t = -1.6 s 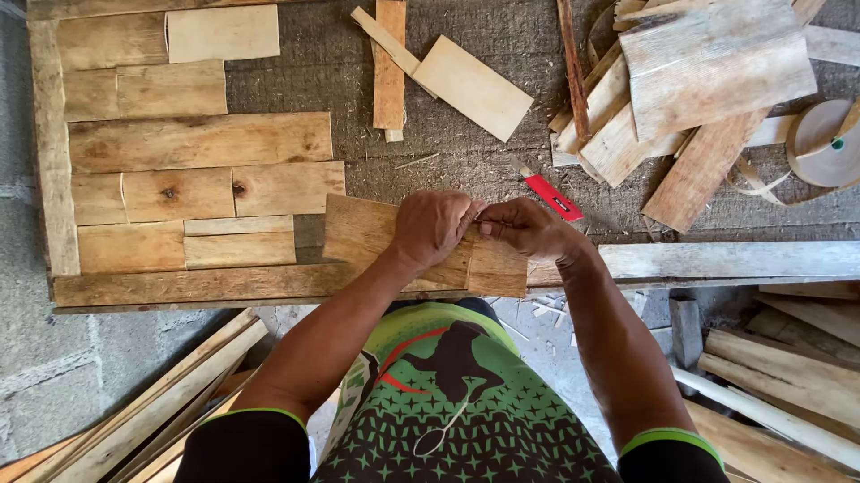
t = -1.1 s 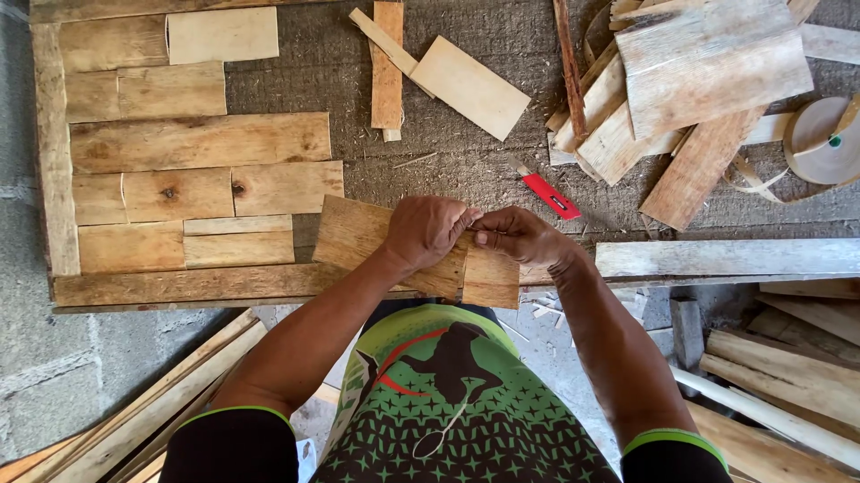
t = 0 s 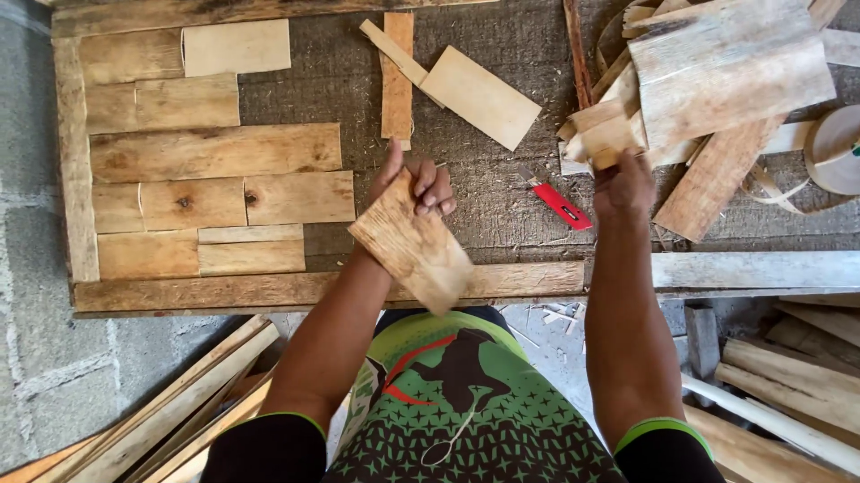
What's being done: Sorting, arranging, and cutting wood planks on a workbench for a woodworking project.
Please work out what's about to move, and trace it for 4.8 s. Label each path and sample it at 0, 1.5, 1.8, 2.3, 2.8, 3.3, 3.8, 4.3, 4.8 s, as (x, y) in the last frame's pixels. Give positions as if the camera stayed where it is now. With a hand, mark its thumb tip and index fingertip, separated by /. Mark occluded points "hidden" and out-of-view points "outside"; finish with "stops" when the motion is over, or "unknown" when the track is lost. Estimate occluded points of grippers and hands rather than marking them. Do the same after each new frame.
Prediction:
brown wide veneer plank: (411, 241) (297, 191) (264, 127) (266, 91) (256, 87) stops
left hand: (394, 136)/(410, 189) (275, 194)/(273, 194) (234, 143)/(228, 131) (232, 139)/(220, 119) (243, 141)/(230, 122) (245, 143)/(235, 124) stops
right hand: (623, 150)/(627, 139) (371, 186)/(373, 171) (332, 122)/(337, 122) (341, 97)/(346, 102) (331, 93)/(339, 98) (334, 98)/(347, 90) (344, 99)/(351, 93) stops

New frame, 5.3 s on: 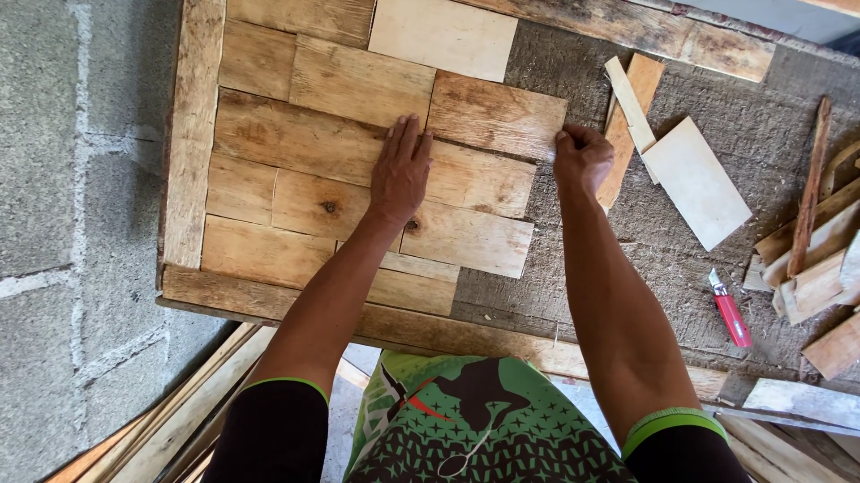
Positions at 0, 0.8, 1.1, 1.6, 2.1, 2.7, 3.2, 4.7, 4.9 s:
orange veneer strip: (622, 131) (622, 131) (622, 131) (622, 131) (622, 131) (622, 131) (641, 156) (498, 366) (479, 370)
wide cream veneer rectangle: (696, 182) (696, 182) (696, 182) (696, 182) (696, 182) (696, 182) (696, 182) (669, 210) (687, 198)
left hand: (432, 158)/(427, 130) (377, 176)/(297, 149) (377, 176)/(299, 150) (378, 177)/(300, 149) (376, 175)/(301, 150) (414, 253)/(359, 223) (475, 313)/(444, 278) (470, 361)/(463, 350) (449, 372)/(448, 360)
right hand: (562, 135)/(568, 127) (538, 185)/(539, 178) (538, 182)/(538, 179) (539, 181)/(543, 176) (545, 183)/(547, 174) (576, 168)/(647, 145) (612, 198)/(668, 183) (608, 221)/(636, 181) (597, 220)/(617, 180)

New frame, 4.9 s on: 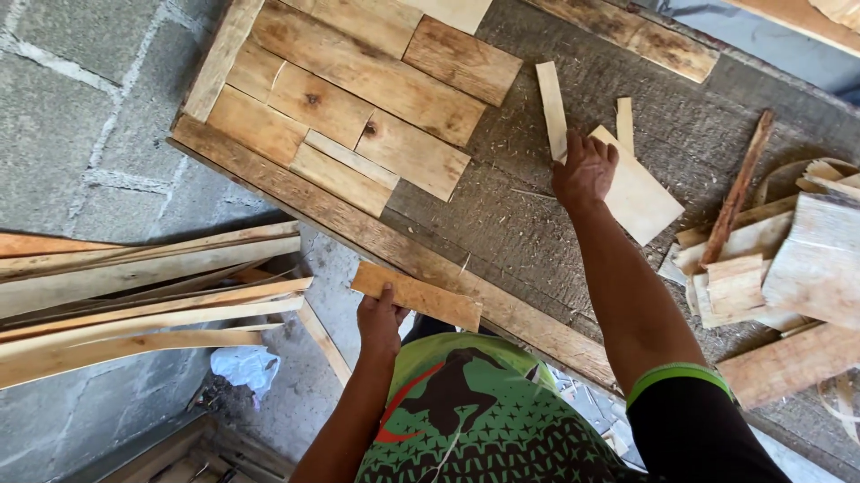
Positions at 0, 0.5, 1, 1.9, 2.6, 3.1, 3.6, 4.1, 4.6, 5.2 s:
orange veneer strip: (417, 295) (445, 269) (483, 211) (537, 187) (521, 172) (526, 100) (564, 39) (561, 20) stops
narrow whitish veneer strip: (552, 111) (603, 106) (624, 210) (581, 189) stops
left hand: (388, 285)/(392, 279) (419, 256)/(424, 257) (450, 204)/(449, 194) (503, 168)/(504, 164) (477, 142)/(468, 113) (475, 76)/(465, 51) (483, 5)/outside (487, 10)/outside outside outside
right hand: (552, 169)/(573, 133) (590, 150)/(598, 150) (612, 252)/(614, 245) (598, 212)/(591, 214) (600, 184)/(590, 191) (588, 123)/(592, 124) (613, 62)/(630, 66) (605, 45)/(621, 48) (595, 48)/(610, 46) (592, 44)/(615, 38)

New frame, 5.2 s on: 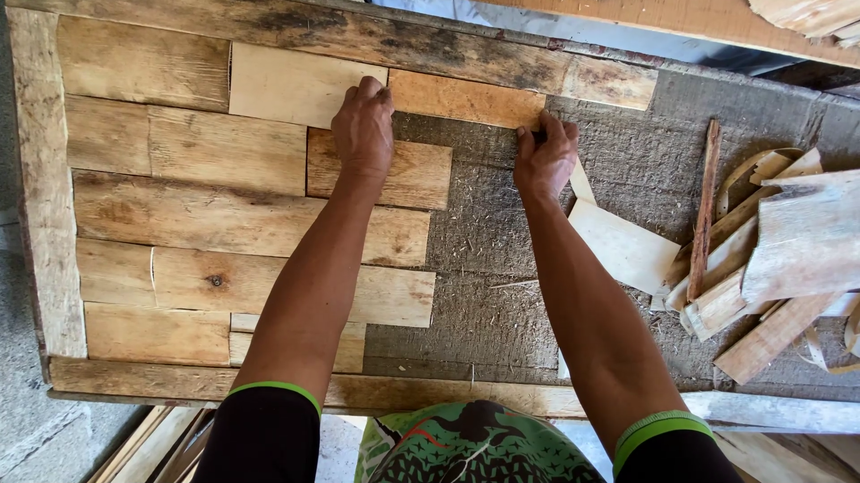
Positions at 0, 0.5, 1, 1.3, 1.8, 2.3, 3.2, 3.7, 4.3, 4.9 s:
orange veneer strip: (466, 99) (466, 100) (455, 82) stops
narrow whitish veneer strip: (563, 362) (563, 362) (563, 362) (563, 362) (580, 331) (589, 348) (492, 229) (438, 118) (429, 115) (439, 116)
wide cream veneer rectangle: (623, 247) (623, 247) (623, 247) (599, 234) (663, 259) (650, 267) stops
left hand: (387, 94)/(380, 97) (383, 91)/(380, 94) (418, 186)/(409, 166) (505, 293)/(504, 280) (562, 321)/(578, 309) (570, 313)/(569, 314) (453, 202)/(458, 196) (354, 147)/(354, 110) (357, 137)/(356, 108) (354, 139)/(358, 106)
right hand: (522, 133)/(544, 116) (520, 139)/(542, 117) (594, 283)/(628, 222) (608, 281)/(642, 219) (639, 303)/(708, 277) (601, 349)/(614, 333) (527, 203)/(526, 197) (506, 130)/(509, 125) (501, 129)/(505, 124) (508, 127)/(504, 126)

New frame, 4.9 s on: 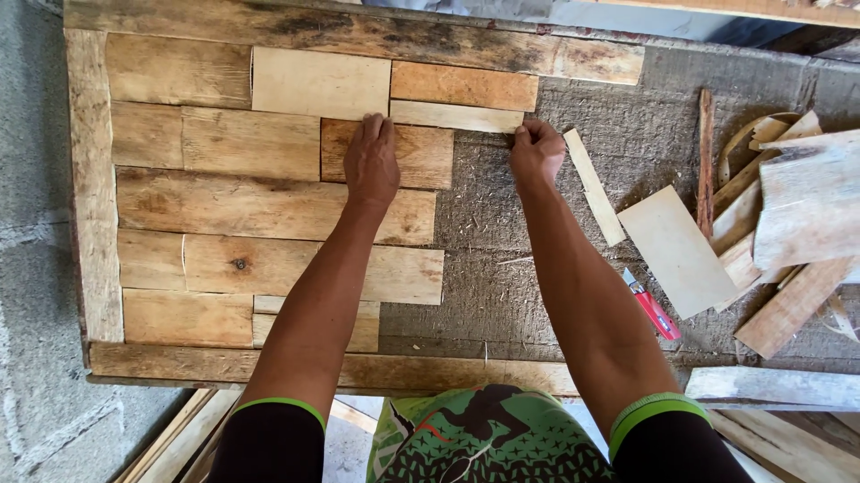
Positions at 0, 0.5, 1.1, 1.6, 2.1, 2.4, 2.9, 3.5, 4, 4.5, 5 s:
orange veneer strip: (464, 85) (464, 85) (464, 85) (464, 85) (464, 85) (464, 85) (464, 85) (464, 85) (464, 85) (454, 69) (455, 69)
narrow whitish veneer strip: (457, 117) (574, 174) (722, 249) (755, 263) (701, 263) (708, 261) (706, 254) (684, 253) (506, 269) (503, 337) (497, 337)
left hand: (382, 147)/(385, 117) (388, 144)/(383, 112) (521, 346)/(520, 325) (530, 359)/(530, 332) (536, 359)/(534, 331) (542, 359)/(540, 332) (544, 357)/(541, 329) (536, 362)/(533, 330) (466, 290)/(468, 280) (467, 330)/(471, 329) (462, 331)/(466, 325)
right hand: (522, 128)/(519, 128) (617, 230)/(612, 226) (691, 305)/(696, 304) (739, 321)/(745, 319) (709, 307)/(709, 301) (720, 307)/(720, 302) (719, 305)/(725, 298) (724, 302)/(732, 293) (574, 256)/(570, 241) (518, 103)/(519, 69) (519, 103)/(520, 62)

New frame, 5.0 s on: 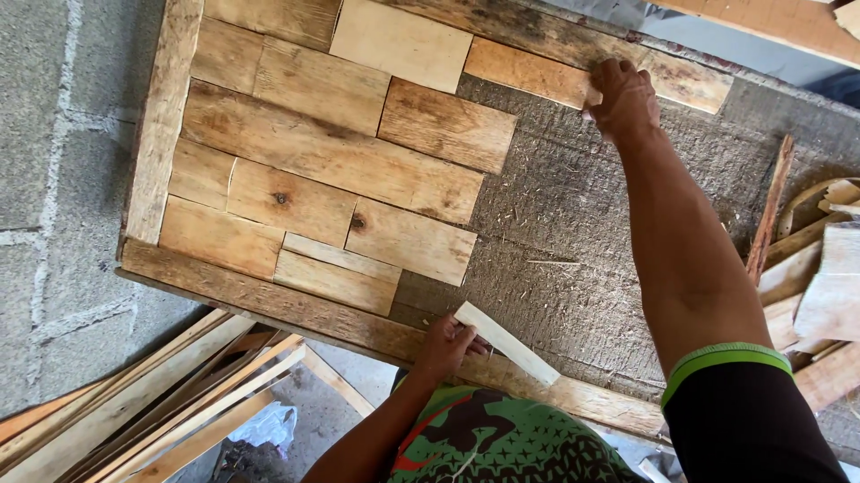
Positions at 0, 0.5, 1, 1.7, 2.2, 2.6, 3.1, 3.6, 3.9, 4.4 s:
orange veneer strip: (531, 74) (531, 78) (564, 191) (583, 286) (588, 295) (573, 289) (572, 294) (578, 295) (576, 293) (578, 286)
narrow whitish veneer strip: (507, 343) (505, 351) (518, 345) (601, 341) (773, 305) (622, 326) (599, 308) (608, 305) (605, 303) outside
left hand: (473, 329)/(477, 324) (470, 335)/(473, 330) (477, 312)/(471, 297) (537, 293)/(527, 274) (554, 286)/(529, 255) (525, 267)/(517, 247) (534, 262)/(526, 255) (532, 259)/(526, 255) (536, 258)/(529, 254) (539, 270)/(522, 252)
right hand: (586, 118)/(597, 79) (587, 122)/(596, 73) (612, 246)/(633, 210) (634, 355)/(634, 341) (760, 344)/(759, 338) (659, 332)/(653, 323) (639, 318)/(636, 311) (641, 329)/(657, 325) (637, 319)/(641, 318) (805, 367)/(799, 361)

